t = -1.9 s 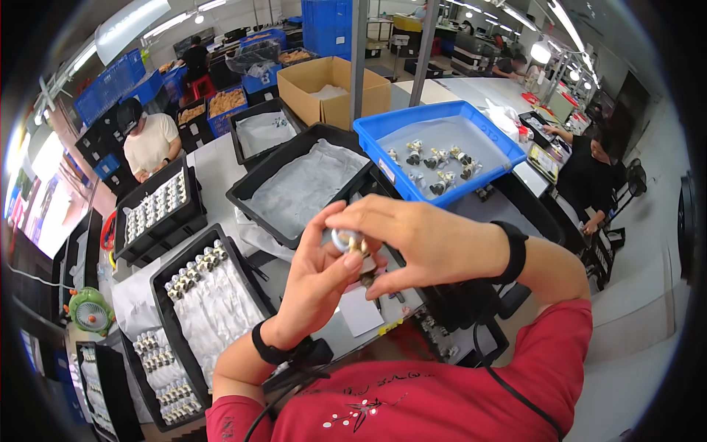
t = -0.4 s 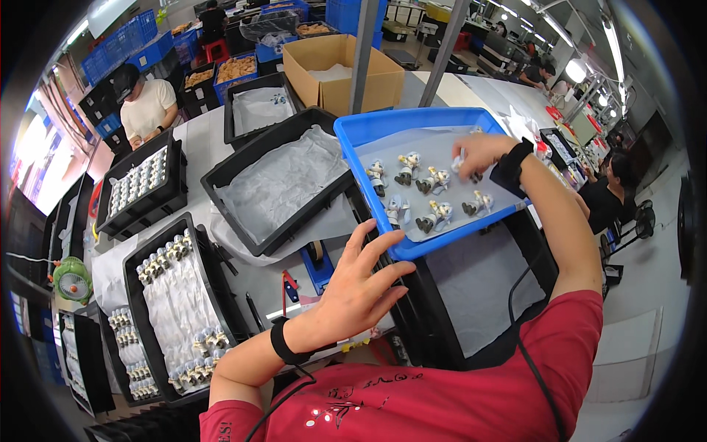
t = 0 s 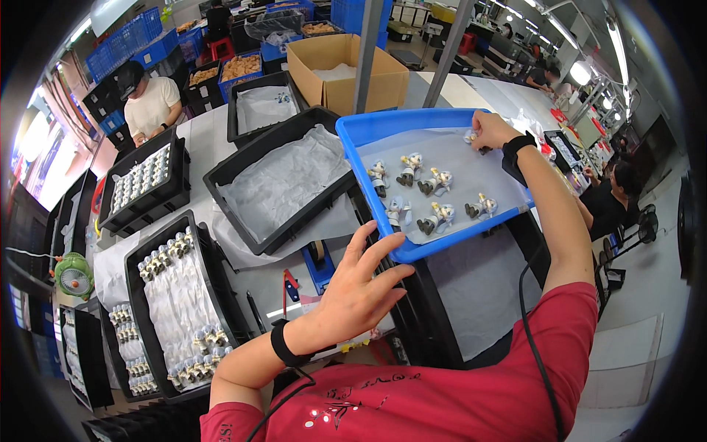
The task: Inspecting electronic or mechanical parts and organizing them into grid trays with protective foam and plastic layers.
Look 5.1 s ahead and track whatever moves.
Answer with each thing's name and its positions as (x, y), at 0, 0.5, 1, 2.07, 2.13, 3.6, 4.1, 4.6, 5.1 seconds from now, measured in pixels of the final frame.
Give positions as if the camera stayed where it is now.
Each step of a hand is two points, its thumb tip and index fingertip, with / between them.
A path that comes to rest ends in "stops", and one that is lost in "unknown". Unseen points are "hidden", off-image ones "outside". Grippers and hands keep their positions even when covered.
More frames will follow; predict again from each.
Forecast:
white and gold figurine: (481, 207) (481, 207) (471, 205) (465, 142) (474, 129) (461, 143) (461, 143) (461, 143) hidden
white and gold figurine: (435, 181) (435, 181) (435, 181) (435, 181) (435, 181) (407, 294) (373, 318) (259, 338) (193, 348)
left hand: (395, 293)/(411, 274) (396, 293)/(411, 272) (417, 283)/(417, 229) (423, 279)/(410, 220) (421, 290)/(424, 241) (394, 310)/(398, 261) (370, 339)/(369, 285) (270, 355)/(269, 304) (202, 363)/(198, 325)
right hand: (475, 146)/(480, 129) (472, 194)/(481, 182) (480, 219)/(472, 191) (468, 150)/(460, 128) (471, 137)/(468, 117) (419, 280)/(416, 279) (386, 313)/(373, 306) (282, 360)/(232, 318) (211, 366)/(173, 331)

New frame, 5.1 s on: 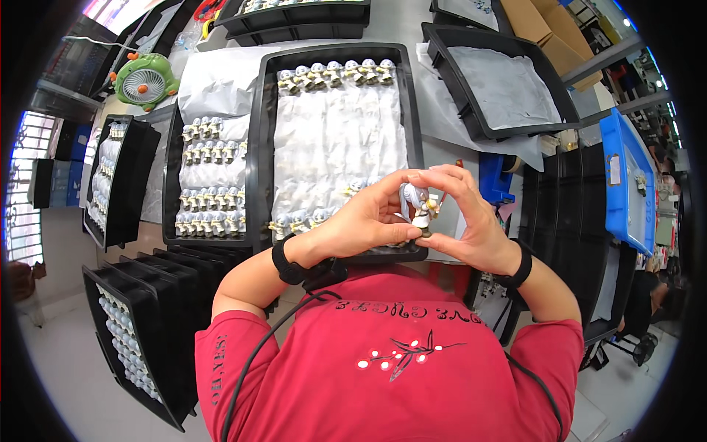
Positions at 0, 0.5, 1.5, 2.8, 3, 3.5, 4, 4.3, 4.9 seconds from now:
white and gold figurine: (421, 209) (395, 202) (413, 196) (225, 126) (234, 119) (234, 122) stops
white and gold figurine: (623, 173) (623, 173) (623, 173) (623, 173) (623, 173) (623, 173) (623, 173) (618, 169) (641, 229)
left hand: (417, 232)/(427, 181) (394, 225)/(405, 171) (393, 183)/(409, 159) (233, 126)/(225, 121) (240, 122)/(233, 118) (235, 112)/(224, 100) (450, 146)/(466, 116) (554, 229)/(561, 209) (614, 261)/(625, 223)
right hand: (428, 240)/(423, 178) (400, 237)/(405, 169) (400, 229)/(435, 156) (321, 202)/(315, 180) (328, 211)/(323, 190) (417, 229)/(417, 196) (625, 179)/(628, 154) (617, 186)/(619, 154) (629, 246)/(654, 211)

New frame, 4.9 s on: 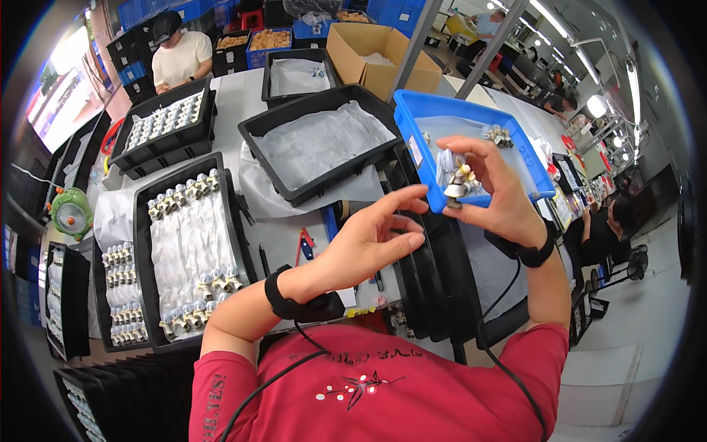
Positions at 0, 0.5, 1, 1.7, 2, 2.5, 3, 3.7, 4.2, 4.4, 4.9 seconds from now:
white and gold figurine: (455, 180) (428, 216) (497, 122) (483, 134) stops
white and gold figurine: (467, 186) (467, 186) (467, 186) (467, 186) (480, 178) (433, 235) (408, 240) (475, 132) (466, 130) stops
white and gold figurine: hidden hidden (444, 171) (444, 171) (444, 171) (444, 171) (444, 171) (444, 171) (446, 170) (460, 167) (437, 230)
left hand: (420, 240)/(425, 191) (415, 236)/(413, 193) (392, 242)/(392, 206) (377, 256)/(386, 235) (406, 260)/(415, 241) (428, 241)/(437, 202) (405, 243)/(413, 210) (380, 257)/(389, 237) (396, 260)/(404, 244) (408, 260)/(416, 243) (425, 237)/(434, 207)
right hand: (451, 210)/(450, 148) (429, 247)/(422, 188) (497, 152)/(493, 103) (475, 167)/(473, 147) (484, 191)/(478, 174) (443, 252)/(428, 216) (421, 272)/(411, 205) (484, 148)/(464, 120) (452, 188)/(441, 165) (468, 175)/(462, 157) (450, 229)/(450, 209)

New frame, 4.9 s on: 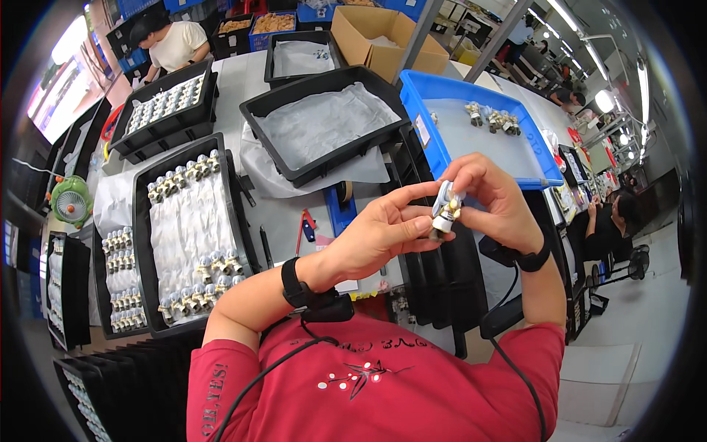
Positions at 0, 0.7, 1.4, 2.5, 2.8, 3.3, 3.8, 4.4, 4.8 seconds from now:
white and gold figurine: (445, 210) (422, 218) (413, 228) (206, 243) (152, 252) (143, 257) (135, 233) (131, 230) (129, 233)
left hand: (432, 218)/(441, 188) (414, 229)/(419, 199) (408, 240)/(407, 207) (210, 236)/(235, 219) (155, 245)/(180, 233) (146, 256)/(156, 244) (140, 235)/(134, 231) (140, 228)/(129, 221) (150, 247)/(158, 232)
right hand: (458, 211)/(458, 189) (440, 220)/(433, 196) (426, 261)/(416, 196) (243, 263)/(207, 215) (175, 272)/(152, 226) (165, 273)/(149, 244) (187, 280)/(179, 261) (212, 276)/(206, 261) (222, 281)/(211, 260)

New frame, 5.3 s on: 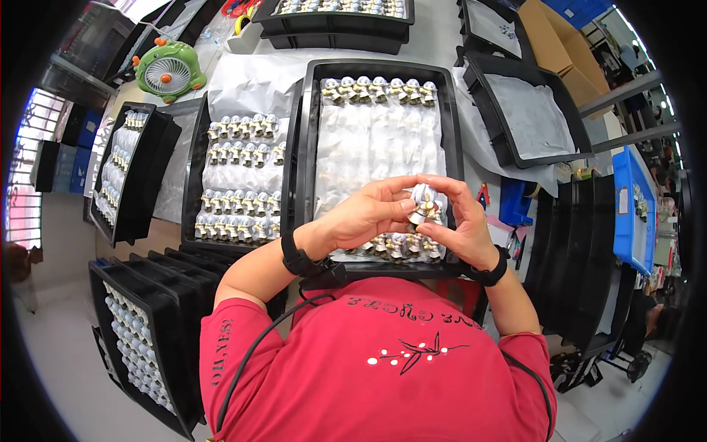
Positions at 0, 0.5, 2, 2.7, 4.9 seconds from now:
white and gold figurine: (422, 207) (452, 219) (436, 220) (438, 220) hidden
left hand: (414, 199)/(432, 184) (452, 238)/(457, 189) (440, 238)/(431, 181) (434, 233)/(435, 182) (296, 119)/(292, 112)
right hand: (420, 231)/(430, 183) (436, 249)/(462, 190) (432, 243)/(443, 196) (429, 248)/(454, 191) (396, 229)/(398, 206)

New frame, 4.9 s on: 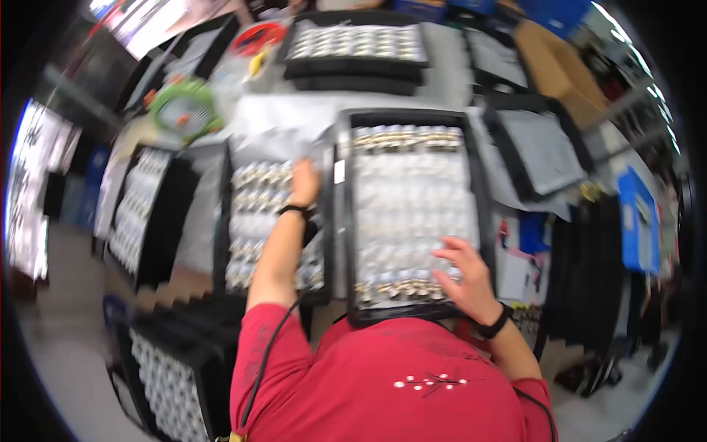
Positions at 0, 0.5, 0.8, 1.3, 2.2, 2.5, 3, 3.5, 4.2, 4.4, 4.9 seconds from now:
white and gold figurine: hidden hidden hidden hidden (653, 195) (638, 247) (609, 252) (592, 254) (476, 264) (460, 261) (457, 260)
left hand: (318, 169)/(313, 162) (308, 156)/(304, 147) (379, 198)/(375, 178) (430, 272)/(432, 248) (548, 279)/(553, 259) (612, 256)/(610, 238) (605, 258)/(601, 238) (587, 262)/(582, 235) (474, 276)/(469, 246) (457, 274)/(452, 243) (466, 277)/(451, 230)
right hand: (439, 275)/(439, 255) (481, 276)/(481, 260) (535, 250)/(534, 235) (621, 198)/(618, 180) (648, 213)/(652, 182) (631, 270)/(645, 225) (609, 278)/(617, 234) (593, 283)/(594, 233) (486, 285)/(479, 246) (469, 283)/(463, 240) (459, 281)/(464, 245)

